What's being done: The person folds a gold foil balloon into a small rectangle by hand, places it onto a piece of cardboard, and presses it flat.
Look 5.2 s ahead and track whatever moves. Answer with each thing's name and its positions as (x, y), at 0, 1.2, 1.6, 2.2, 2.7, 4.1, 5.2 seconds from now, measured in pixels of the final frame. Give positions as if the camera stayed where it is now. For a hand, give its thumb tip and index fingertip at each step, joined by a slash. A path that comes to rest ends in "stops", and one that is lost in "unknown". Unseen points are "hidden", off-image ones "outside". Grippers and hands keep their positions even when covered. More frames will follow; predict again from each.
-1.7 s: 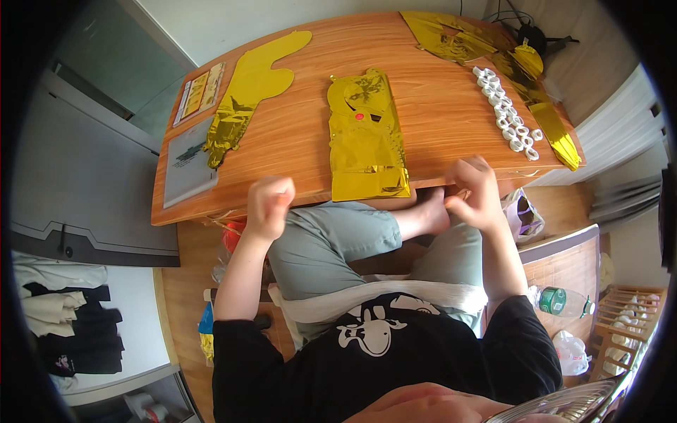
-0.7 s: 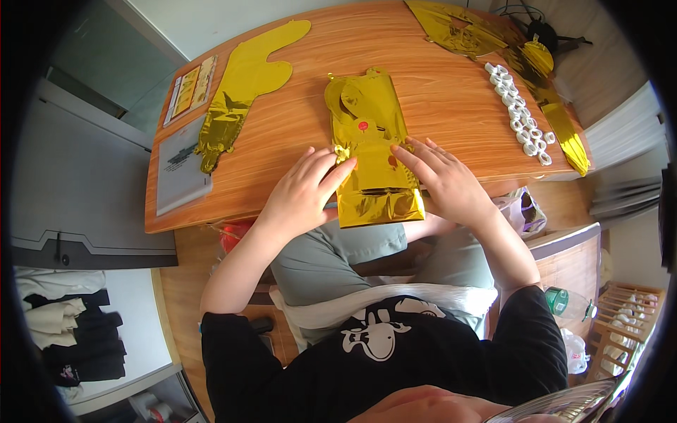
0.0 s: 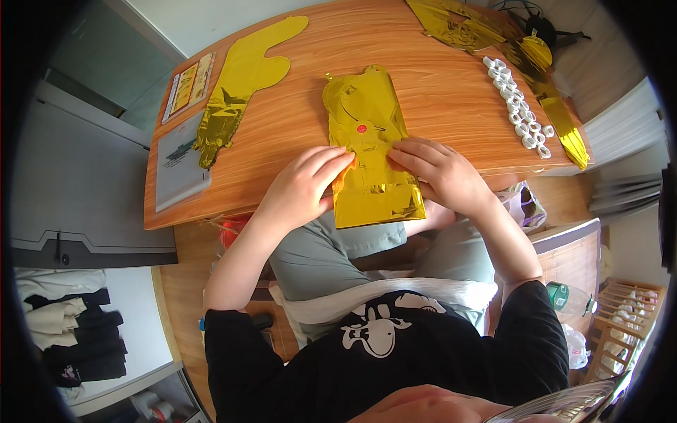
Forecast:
gold foil balloon with red dot: (370, 148) (366, 110) (363, 110) (369, 104) (370, 105) (370, 109) (362, 111)
left hand: (328, 189)/(352, 157) (341, 138)/(316, 96) (337, 132)/(318, 97) (376, 130)/(375, 95) (380, 141)/(376, 95) (381, 147)/(377, 99) (355, 149)/(354, 99)
right hand: (418, 179)/(395, 154) (388, 116)/(401, 104) (384, 113)/(406, 100) (387, 113)/(407, 95) (407, 133)/(419, 105) (411, 143)/(415, 125) (372, 127)/(377, 90)

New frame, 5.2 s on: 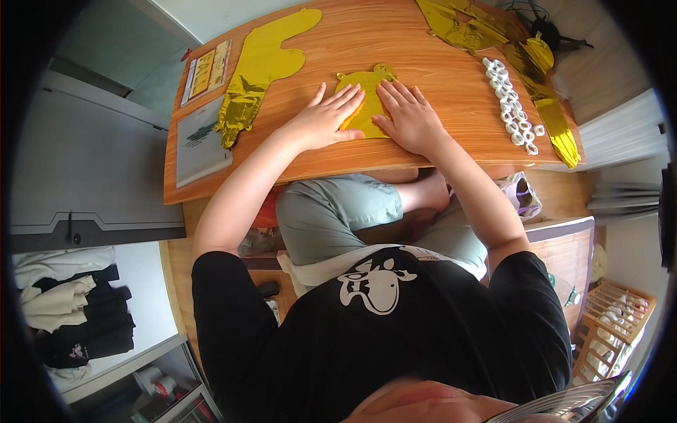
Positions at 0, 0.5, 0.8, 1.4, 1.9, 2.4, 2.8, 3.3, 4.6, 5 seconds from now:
left hand: (360, 136)/(361, 91) (344, 146)/(348, 83) (338, 142)/(336, 81) (387, 110)/(373, 81) (395, 124)/(380, 86) unknown

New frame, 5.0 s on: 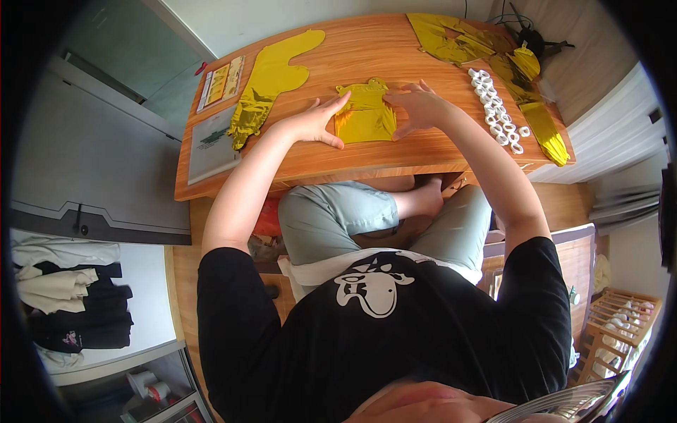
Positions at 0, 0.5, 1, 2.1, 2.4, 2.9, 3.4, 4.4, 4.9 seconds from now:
gold foil balloon with red dot: (366, 112) (366, 134) (376, 144) (382, 140) stops
left hand: (342, 149)/(349, 92) (382, 178)/(379, 131) (369, 161)/(372, 137) (380, 124)/(391, 106) (383, 123)/(387, 101) (385, 125)/(386, 103) stops
right hand: (399, 140)/(385, 97) (404, 166)/(383, 116) (401, 150)/(400, 139) (411, 119)/(410, 110) (405, 116)/(396, 107) (402, 116)/(395, 107) (405, 118)/(394, 111) (403, 120)/(398, 112) (410, 135)/(394, 120)

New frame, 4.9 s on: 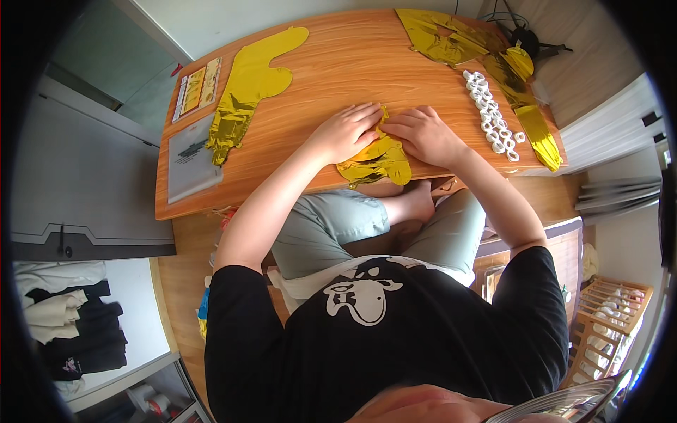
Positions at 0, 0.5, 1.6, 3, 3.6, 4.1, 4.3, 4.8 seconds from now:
left hand: (375, 134)/(379, 112) (365, 109)/(375, 98) (378, 125)/(384, 112) (374, 137)/(387, 110) (370, 166)/(388, 108) (364, 160)/(384, 107) (367, 159)/(384, 102) (356, 143)/(367, 122)
right hand: (404, 143)/(387, 127) (404, 143)/(384, 129) (395, 130)/(388, 121) (405, 152)/(391, 139) (406, 162)/(390, 143) (388, 139)/(385, 131) (381, 135)/(380, 127) (378, 137)/(375, 125)

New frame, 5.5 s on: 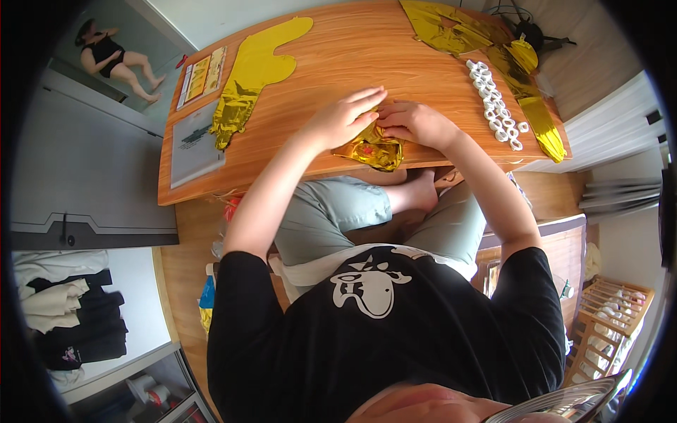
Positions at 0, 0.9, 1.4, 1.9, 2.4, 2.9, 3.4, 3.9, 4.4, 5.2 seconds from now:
right hand: (389, 133)/(382, 124) (408, 152)/(417, 147) (414, 159)/(414, 154) (420, 165)/(410, 149) (412, 157)/(402, 151) (388, 125)/(389, 118) (385, 124)/(388, 119) (385, 124)/(387, 119) (386, 125)/(387, 113) (394, 131)/(394, 119)

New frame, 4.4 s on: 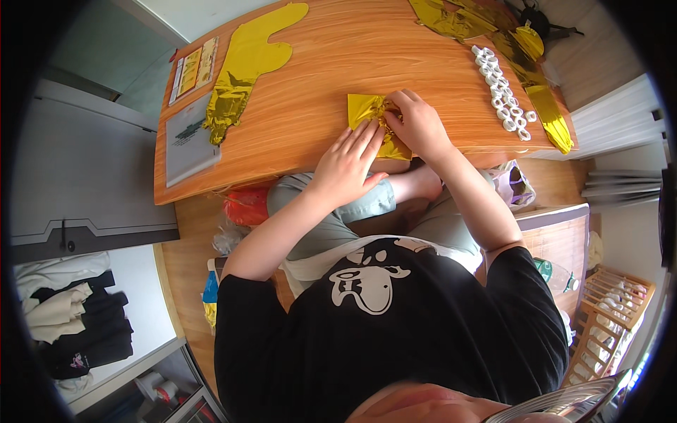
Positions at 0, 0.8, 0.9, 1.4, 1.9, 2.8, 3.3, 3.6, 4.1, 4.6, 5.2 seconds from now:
gold foil balloon with red dot: (378, 125) (379, 125) (380, 125) (381, 124) (380, 125) (371, 122) (370, 119) (370, 120) (372, 113) (371, 108) (370, 108)
right hand: (388, 113)/(389, 100) (397, 119)/(397, 106) (396, 115)/(398, 103) (391, 113)/(394, 99) (394, 113)/(390, 91) (388, 133)/(386, 122) (389, 136)/(384, 121) (390, 146)/(384, 134) (384, 143)/(382, 134) (384, 132)/(387, 125) (381, 128)/(378, 116)

